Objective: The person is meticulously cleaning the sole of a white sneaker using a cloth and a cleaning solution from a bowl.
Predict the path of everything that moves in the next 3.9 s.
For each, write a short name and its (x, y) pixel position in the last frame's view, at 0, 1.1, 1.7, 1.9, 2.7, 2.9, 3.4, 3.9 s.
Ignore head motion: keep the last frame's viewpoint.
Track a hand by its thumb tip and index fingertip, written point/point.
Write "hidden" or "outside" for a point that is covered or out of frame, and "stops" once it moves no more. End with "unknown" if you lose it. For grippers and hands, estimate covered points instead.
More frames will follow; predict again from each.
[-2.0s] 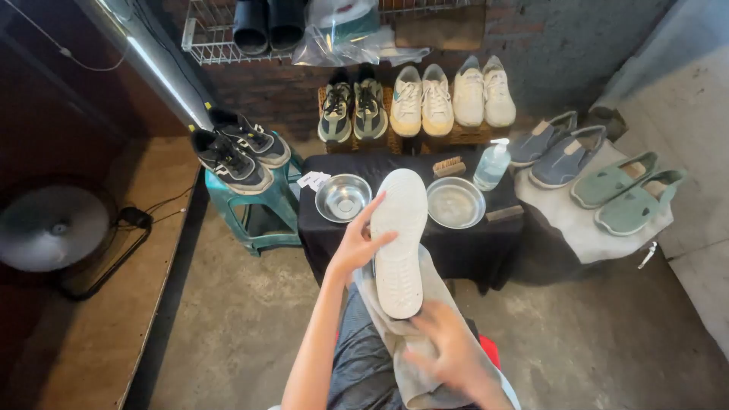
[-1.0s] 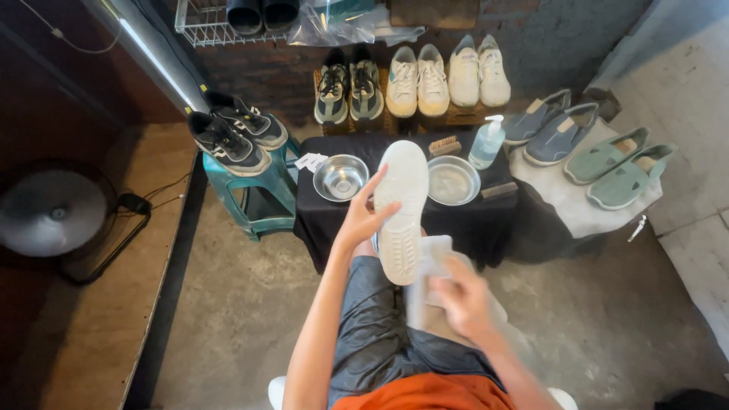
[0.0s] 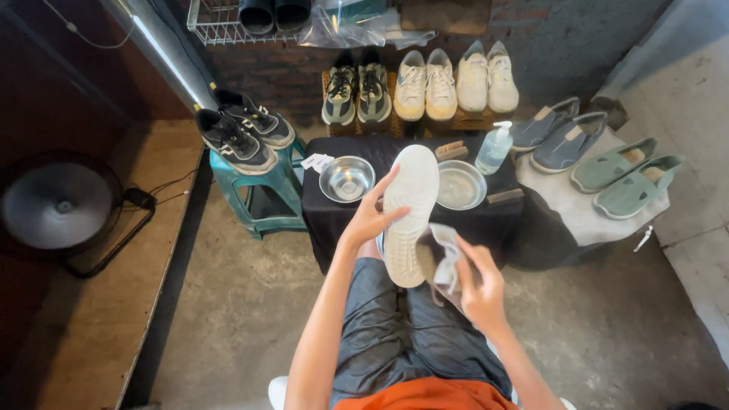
grey cleaning cloth: (444, 264) (434, 258) (458, 267) (433, 246) (440, 278) (445, 283) (449, 266) (438, 299)
right hand: (456, 259)/(453, 241) (408, 262)/(412, 242) (451, 272)/(453, 265) (413, 250)/(422, 224) (415, 285)/(424, 264) (428, 285)/(435, 278) (450, 277)/(452, 278) (420, 326)/(417, 323)

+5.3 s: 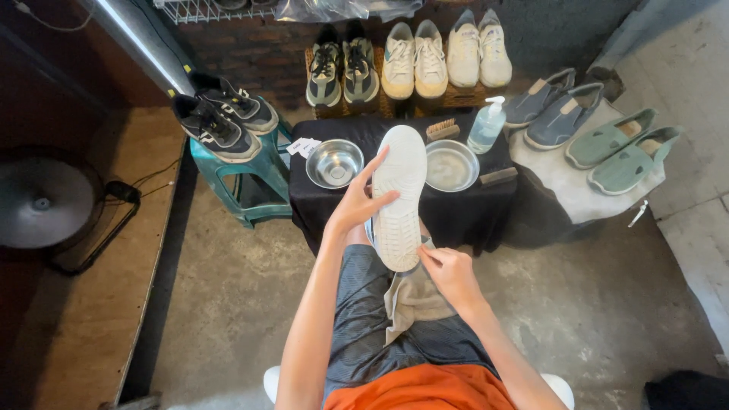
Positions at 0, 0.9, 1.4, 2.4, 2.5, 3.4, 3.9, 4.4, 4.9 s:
right hand: (420, 252)/(419, 252) (420, 253)/(424, 245) (417, 255)/(421, 248) (418, 252)/(419, 252) (418, 253)/(418, 252) (406, 251)/(437, 220) (398, 229)/(432, 188) (393, 255)/(439, 199) (387, 266)/(398, 222)

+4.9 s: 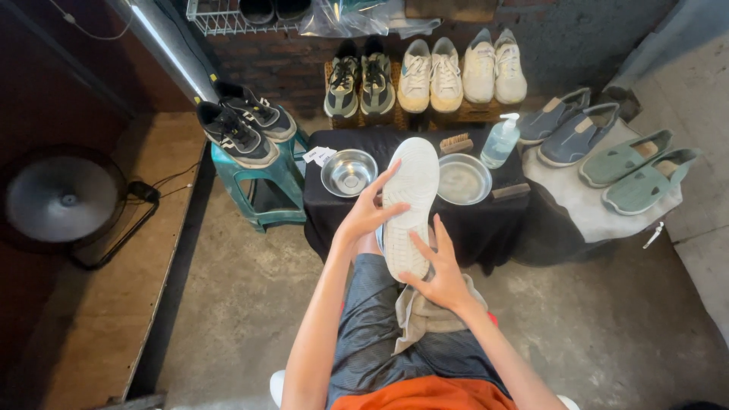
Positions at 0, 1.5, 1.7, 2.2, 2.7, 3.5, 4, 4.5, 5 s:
grey cleaning cloth: (429, 313) (429, 313) (429, 313) (448, 281) (431, 236) (433, 233) (442, 225) (423, 207) (415, 190)
left hand: (410, 208)/(399, 158) (408, 222)/(396, 161) (408, 220)/(396, 160) (406, 219)/(398, 162) (407, 226)/(400, 165) (407, 225)/(400, 167) (405, 229)/(407, 163) (413, 228)/(402, 165) (412, 225)/(401, 161)
right hand: (398, 275)/(411, 232) (419, 164)/(431, 136) (457, 188)/(460, 188) (471, 269)/(454, 254) (426, 214)/(433, 209) (423, 199)/(430, 187) (435, 203)/(469, 182) (425, 182)/(438, 180) (411, 174)/(415, 157)

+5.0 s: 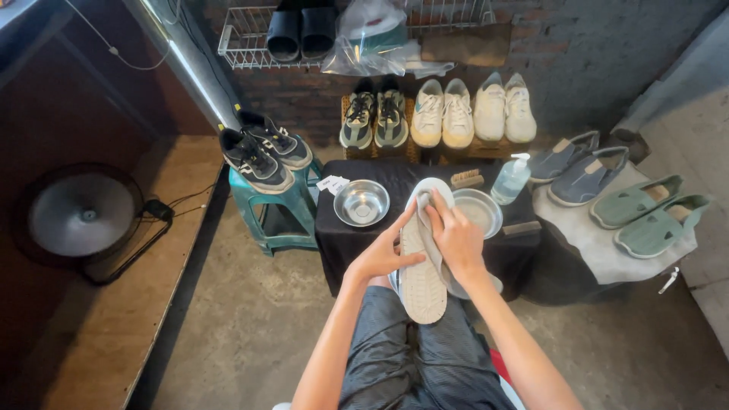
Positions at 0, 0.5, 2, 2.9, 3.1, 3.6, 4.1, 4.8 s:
grey cleaning cloth: (435, 230) (447, 238) (415, 232) (450, 226) (445, 225) (437, 215) (444, 209) (451, 262)
right hand: (425, 209)/(430, 192) (444, 229)/(444, 210) (405, 235)/(409, 238) (434, 192)/(447, 186) (429, 231)/(434, 239) (433, 211)/(434, 214) (429, 200)/(437, 179) (428, 226)/(447, 199)

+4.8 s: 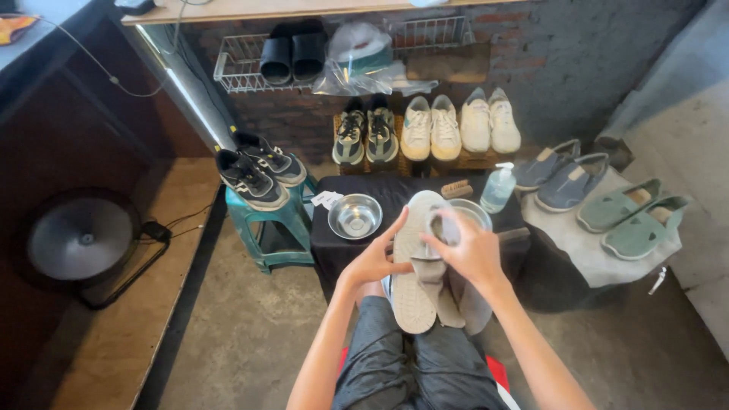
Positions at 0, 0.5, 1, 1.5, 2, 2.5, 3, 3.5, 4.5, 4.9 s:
grey cleaning cloth: (440, 269) (428, 264) (436, 249) (455, 278) (420, 234) (431, 292) (427, 283) (434, 296) (441, 302) (445, 294)
left hand: (415, 272)/(406, 206) (414, 267)/(403, 204) (412, 272)/(396, 208) (414, 276)/(399, 199) (412, 283)/(402, 200) (406, 235)/(400, 201) stops
right hand: (418, 236)/(434, 209) (426, 264)/(428, 244) (422, 233)/(421, 212) (404, 230)/(404, 214) (415, 231)/(413, 223) (405, 315)/(399, 309) (447, 263)/(438, 245) (405, 312)/(385, 303) (407, 315)/(401, 293) (453, 302)/(446, 294)

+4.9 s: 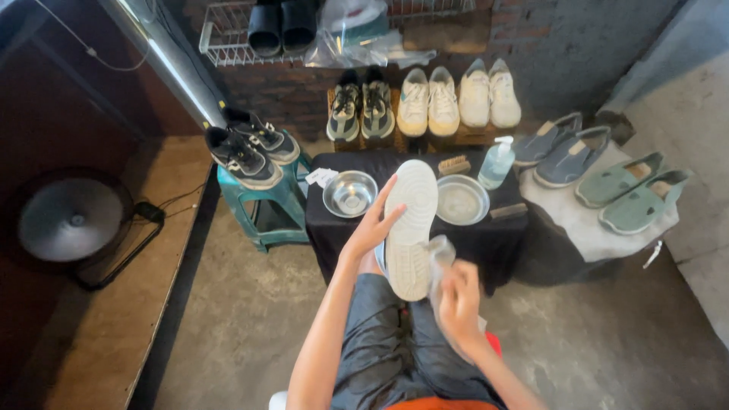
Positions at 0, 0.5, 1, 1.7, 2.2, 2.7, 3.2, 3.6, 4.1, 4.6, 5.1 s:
white sneaker: (410, 229) (415, 235) (410, 233) (408, 233) (409, 232) (409, 234) (409, 232) (392, 218) (407, 198) (404, 231) (404, 228)
grey cleaning cloth: (441, 271) (440, 286) (435, 272) (483, 319) (439, 295) (443, 286) (447, 321) (424, 334) stops
left hand: (402, 207)/(397, 176) (413, 213)/(408, 178) (405, 213)/(397, 176) (403, 214)/(392, 174) (404, 212)/(399, 178) (404, 214)/(401, 180) (400, 210)/(398, 180) (376, 196)/(355, 167) (396, 202)/(369, 167) (403, 201)/(397, 171) (405, 198)/(399, 169)
right hand: (449, 280)/(442, 272) (421, 295)/(419, 273) (422, 278)/(416, 261) (461, 265)/(470, 266) (412, 285)/(411, 259) (399, 230)/(421, 193) (406, 342)/(397, 309) (396, 373)/(388, 349) (390, 253)/(427, 206) (486, 217)/(496, 203) (487, 218)/(521, 199)

